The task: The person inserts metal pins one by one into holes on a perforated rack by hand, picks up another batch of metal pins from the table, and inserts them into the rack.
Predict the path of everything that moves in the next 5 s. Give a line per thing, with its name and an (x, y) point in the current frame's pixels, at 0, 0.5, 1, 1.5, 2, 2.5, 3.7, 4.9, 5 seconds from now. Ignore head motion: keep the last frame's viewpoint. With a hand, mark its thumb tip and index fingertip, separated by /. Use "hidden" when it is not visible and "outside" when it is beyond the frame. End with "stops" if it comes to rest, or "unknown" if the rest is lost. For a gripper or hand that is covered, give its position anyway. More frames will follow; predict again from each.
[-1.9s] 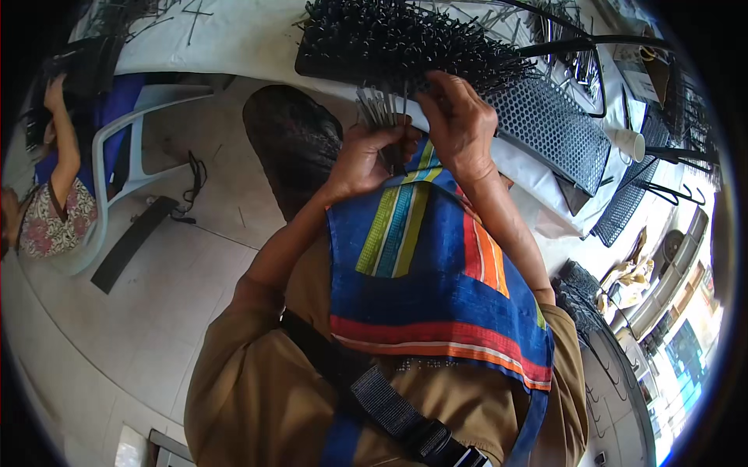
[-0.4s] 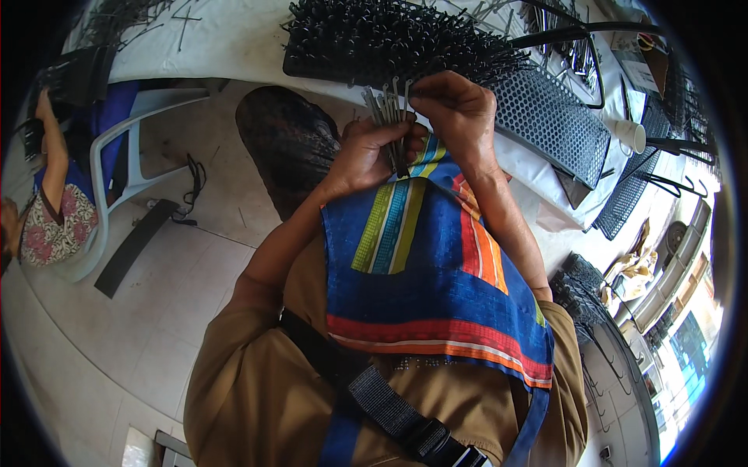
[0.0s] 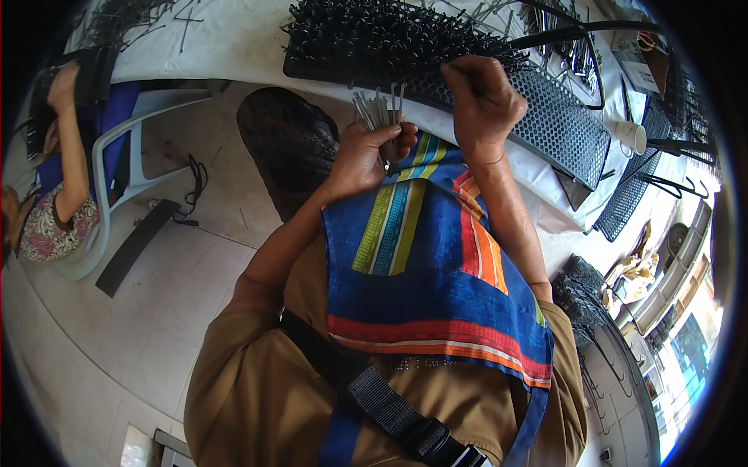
bundle of metal pins: (381, 121) (389, 119) (388, 121) (391, 121) (385, 123) (393, 123) (385, 122) (356, 116) (357, 116)
left hand: (394, 126)/(402, 118) (398, 123)/(408, 118) (398, 126)/(408, 122) (406, 129)/(417, 123) (395, 128)/(405, 120) (399, 125)/(413, 123) (400, 127)/(410, 123) (369, 122)/(377, 114) (371, 122)/(378, 114)
right hand: (451, 68)/(457, 66) (432, 84)/(432, 73) (427, 82)/(419, 58) (421, 103)/(424, 86) (442, 74)/(448, 67) (440, 89)/(439, 75) (411, 107)/(412, 97) (371, 66)/(371, 61) (370, 67)/(369, 63)

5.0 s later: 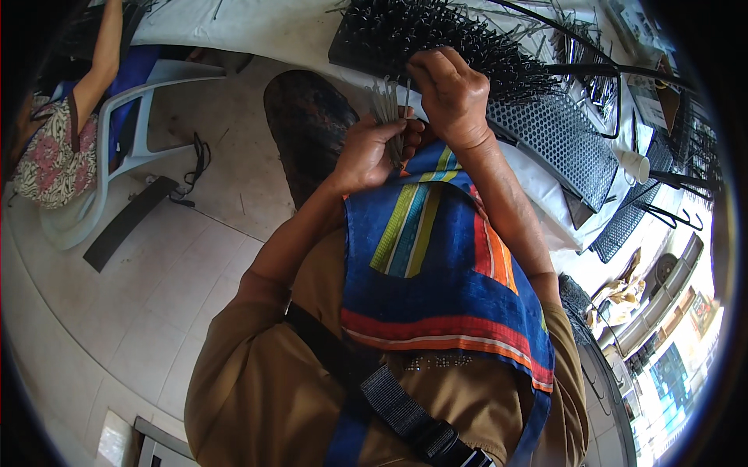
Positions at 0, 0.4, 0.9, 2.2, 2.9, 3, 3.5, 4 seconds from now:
right hand: (415, 66)/(416, 62) (448, 54)/(451, 51) (413, 60)/(410, 55) (448, 66)/(454, 64) (432, 91)/(434, 80) (430, 95)/(430, 87) (422, 98)/(428, 90) (438, 92)/(446, 86)

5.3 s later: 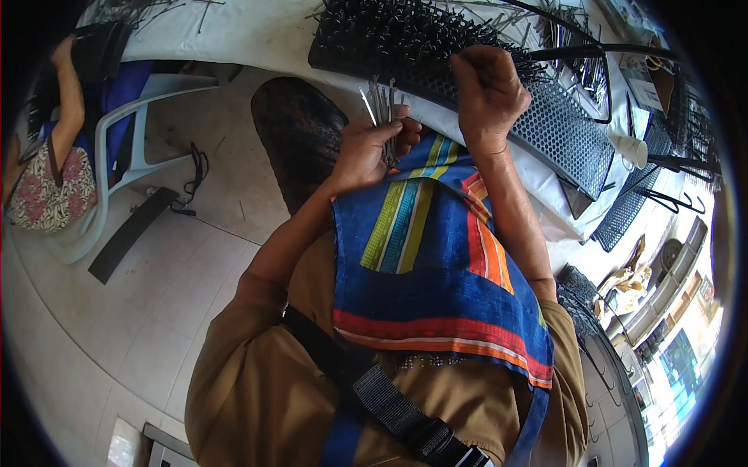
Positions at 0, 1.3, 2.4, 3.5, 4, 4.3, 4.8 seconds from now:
bundle of metal pins: (382, 113) (392, 120) (392, 124) (398, 122) stops
left hand: (397, 122)/(406, 113) (415, 131)/(418, 118) (402, 139)/(410, 124) (409, 128)/(416, 121) stops
right hand: (454, 59)/(462, 56) (423, 108)/(430, 103) (474, 80)/(480, 80) (437, 83)/(440, 78) (466, 83)/(477, 76) (465, 68)/(473, 67) (454, 85)/(443, 68)

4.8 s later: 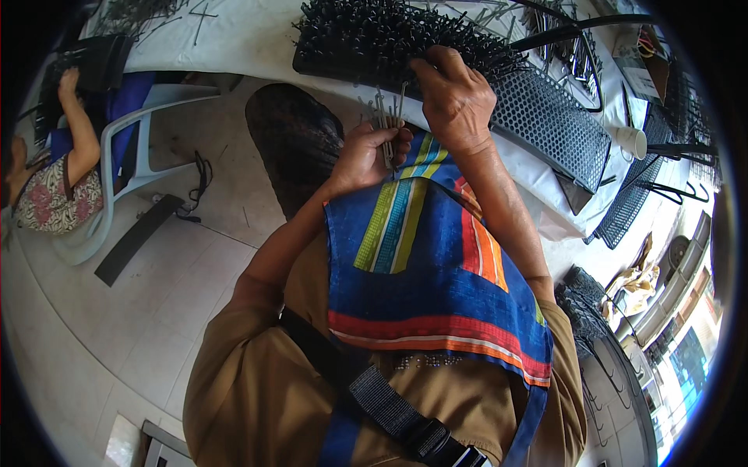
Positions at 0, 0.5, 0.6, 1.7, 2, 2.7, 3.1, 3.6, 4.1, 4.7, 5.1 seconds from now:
bundle of metal pins: (386, 120) (389, 121) (391, 122) (402, 117) (401, 121) (403, 120) (422, 125) (399, 124) (412, 123) (421, 124) (435, 129)
left hand: (392, 128)/(401, 124) (399, 129)/(411, 124) (399, 130)/(410, 123) (418, 129)/(429, 123) (411, 132)/(422, 123) (415, 127)/(426, 123) (433, 135)/(447, 132) (412, 129)/(420, 129) (423, 142)/(434, 143) (433, 145)/(443, 144) (441, 149)/(447, 146)
right hand: (431, 79)/(418, 63) (457, 78)/(464, 75) (462, 72)/(470, 69) (431, 109)/(434, 98) (472, 87)/(480, 84) (440, 93)/(443, 80) (446, 118)/(448, 109) (480, 77)/(488, 80) (470, 95)/(476, 96) (452, 100)/(459, 96) (456, 106)/(461, 101)

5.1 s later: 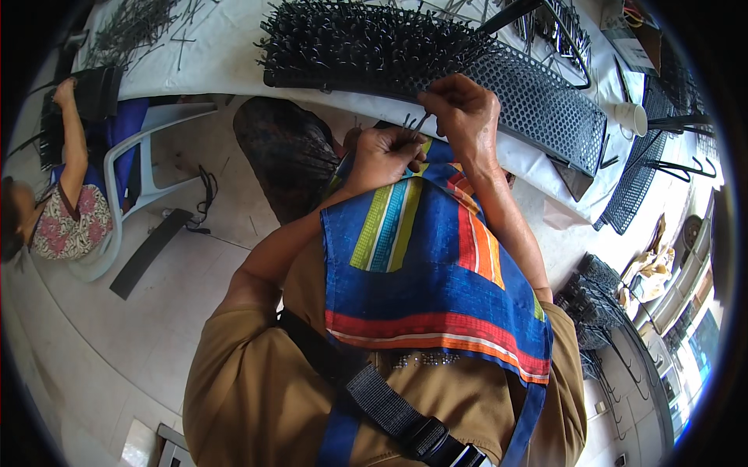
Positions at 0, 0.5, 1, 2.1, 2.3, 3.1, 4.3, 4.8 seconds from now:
bundle of metal pins: (410, 126) (414, 118) (392, 124) (403, 123) (404, 119) (416, 119) (411, 119) (409, 118)
left hand: (419, 146)/(425, 141) (419, 137)/(426, 130) (403, 131)/(411, 125) (409, 129)/(424, 124) (410, 129)/(424, 122) (418, 131)/(440, 138) (417, 130)/(437, 127) (415, 130)/(434, 131)
right hand: (427, 100)/(432, 94) (446, 94)/(450, 90) (441, 81)/(446, 78) (449, 72)/(456, 70) (432, 78)/(433, 69) (436, 104)/(439, 100) (448, 100)/(452, 75) (449, 79)/(444, 73)

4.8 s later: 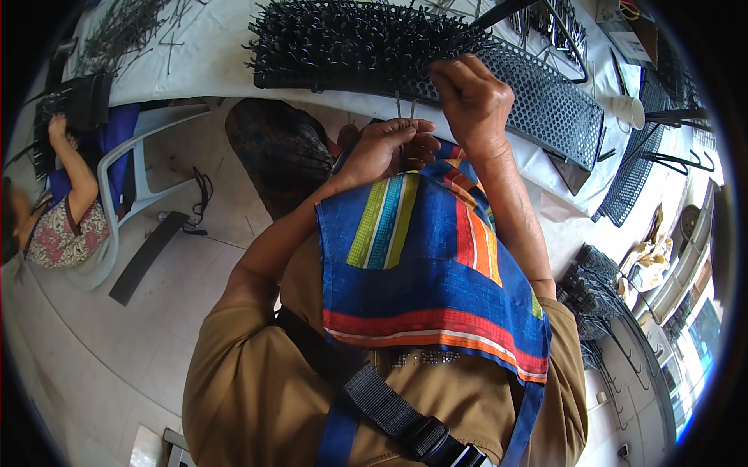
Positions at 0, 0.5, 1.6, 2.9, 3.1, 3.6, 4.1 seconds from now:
single metal pin: hidden hidden hidden hidden (403, 115) (430, 80) hidden
right hand: (446, 77)/(441, 71) (436, 88)/(428, 67) (424, 109)/(425, 104) (410, 78)/(403, 67) (411, 97)/(408, 83) (438, 77)/(446, 74) (423, 88)/(422, 89)

